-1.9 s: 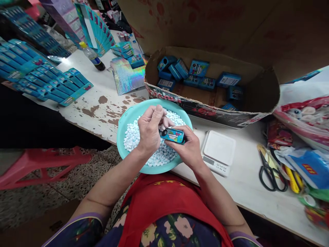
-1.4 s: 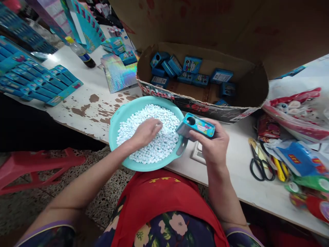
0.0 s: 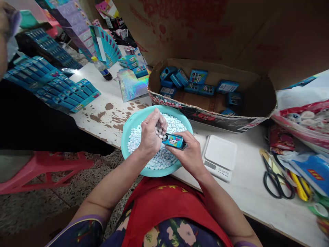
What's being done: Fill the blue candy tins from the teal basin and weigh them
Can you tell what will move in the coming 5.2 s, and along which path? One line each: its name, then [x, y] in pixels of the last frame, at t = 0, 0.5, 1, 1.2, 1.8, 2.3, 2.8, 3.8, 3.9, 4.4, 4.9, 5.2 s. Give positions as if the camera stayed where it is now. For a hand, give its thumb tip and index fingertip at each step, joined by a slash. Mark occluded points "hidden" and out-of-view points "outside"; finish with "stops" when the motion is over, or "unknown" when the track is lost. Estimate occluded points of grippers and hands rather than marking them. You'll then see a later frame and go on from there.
blue candy tin: [173, 141] [217, 146] [232, 149] [231, 149] [231, 149] [232, 150] [184, 145] [174, 138] [175, 139] [218, 147] [229, 149] [228, 149]
left hand: [155, 105]/[160, 124] [166, 134]/[164, 134] [156, 152]/[162, 144] [154, 154]/[162, 145] [160, 153]/[161, 148] [153, 125]/[155, 128] [165, 110]/[164, 124] [168, 109]/[166, 117] [170, 110]/[168, 117] [169, 131]/[168, 126] [165, 136]/[164, 132] [166, 137]/[165, 134]
right hand: [167, 146]/[171, 136] [210, 148]/[220, 138] [239, 155]/[245, 147] [281, 167]/[269, 161] [269, 168]/[267, 168] [235, 158]/[249, 150] [184, 153]/[190, 140] [169, 145]/[175, 134] [170, 145]/[176, 134] [218, 151]/[228, 142] [237, 156]/[247, 149] [267, 168]/[269, 166]

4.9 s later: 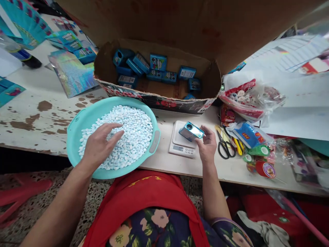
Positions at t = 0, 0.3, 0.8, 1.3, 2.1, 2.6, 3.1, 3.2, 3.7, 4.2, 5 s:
blue candy tin: [192, 132] [191, 132] [191, 132] [192, 133] [147, 125] [62, 117] [55, 100] stops
blue candy tin: [195, 84] [195, 84] [195, 84] [195, 84] [195, 84] [196, 82] [198, 79] [211, 78] [187, 141] [174, 133] [132, 127]
left hand: [124, 132]/[123, 128] [126, 134]/[126, 130] [128, 136]/[127, 133] [127, 144]/[128, 144] [136, 125]/[142, 110] [47, 106]/[43, 106] [53, 97]/[44, 90] [73, 111]/[69, 104] [115, 128]/[107, 124] [130, 132]/[125, 123] [89, 95]/[98, 104]
right hand: [196, 137]/[204, 129] [217, 141]/[219, 140] [212, 142]/[214, 140] [192, 140]/[198, 134] [151, 129]/[152, 117] unknown

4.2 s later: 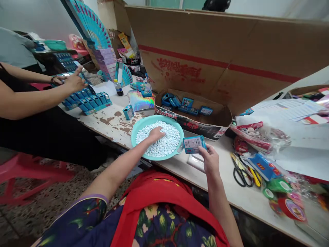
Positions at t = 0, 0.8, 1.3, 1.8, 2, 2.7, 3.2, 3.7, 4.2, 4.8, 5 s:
blue candy tin: [194, 144] [170, 133] [171, 132] [173, 132] [171, 132] [171, 132] [173, 133] [179, 133] [166, 135] stops
left hand: [165, 137]/[162, 132] [162, 110]/[162, 115] [169, 111]/[165, 115] [173, 111]/[169, 115] [172, 110]/[168, 115] [170, 107]/[169, 115] [166, 109]/[166, 113] [169, 137]/[165, 136] [164, 110]/[161, 115] [168, 108]/[164, 115] [168, 107]/[165, 115]
right hand: [199, 149]/[200, 147] [167, 132]/[170, 129] [168, 131]/[171, 128] [170, 131]/[174, 128] [170, 131]/[173, 128] [169, 130]/[173, 127] [174, 132]/[177, 128] [180, 130]/[184, 126] [166, 133]/[169, 129] stops

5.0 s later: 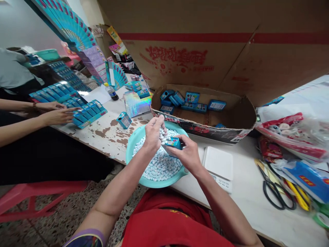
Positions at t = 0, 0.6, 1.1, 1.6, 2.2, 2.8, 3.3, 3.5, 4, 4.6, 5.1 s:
blue candy tin: [172, 143] [173, 144] [176, 142] [175, 144] [202, 155] [225, 156] [225, 156] [225, 156] [225, 156] [218, 156] [189, 138]
left hand: [165, 115]/[162, 125] [168, 113]/[166, 125] [162, 112]/[162, 125] [165, 117]/[164, 129] [164, 147]/[161, 142] [155, 160]/[157, 151] [159, 154]/[156, 155] [155, 145]/[153, 147] [158, 154]/[156, 154] [189, 147]/[190, 144] [187, 138]/[187, 128]
right hand: [167, 147]/[172, 140] [170, 147]/[174, 140] [174, 148]/[179, 139] [171, 148]/[175, 141] [205, 157]/[210, 148] [245, 164]/[250, 158] [279, 195]/[282, 196] [280, 195]/[282, 196] [255, 178]/[256, 177] [219, 160]/[224, 151] [205, 138]/[207, 124]

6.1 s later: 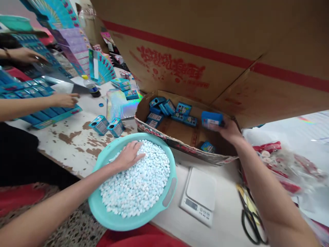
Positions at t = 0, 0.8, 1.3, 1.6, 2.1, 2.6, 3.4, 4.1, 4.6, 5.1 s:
blue candy tin: [212, 121] [203, 185] [223, 174] [162, 176] [150, 168] [152, 166] [148, 169] [154, 170] [156, 167] [168, 168]
left hand: [144, 152]/[143, 144] [146, 159]/[143, 160] [136, 149]/[140, 152] [133, 143]/[135, 148] [143, 142]/[143, 147] [150, 143]/[145, 149] [151, 140]/[147, 148] [156, 147]/[153, 155] [157, 145]/[153, 153] unknown
right hand: [209, 126]/[212, 122] [207, 200]/[207, 186] [231, 187]/[243, 176] [154, 185]/[166, 171] [141, 180]/[153, 172] [143, 176]/[155, 170] [142, 178]/[153, 171] [146, 180]/[153, 168] [148, 178]/[155, 164] [161, 179]/[170, 164]

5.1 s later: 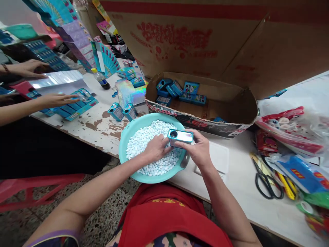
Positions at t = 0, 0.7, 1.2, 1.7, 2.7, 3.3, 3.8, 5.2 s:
blue candy tin: [181, 137] [168, 139] [169, 138] [171, 140] [189, 144] [223, 153] [222, 152] [176, 140]
right hand: [176, 142]/[183, 132] [161, 145]/[167, 136] [162, 144]/[169, 135] [164, 144]/[171, 135] [183, 148]/[191, 137] [229, 156]/[240, 149] [259, 168]/[260, 167] [174, 146]/[179, 138]

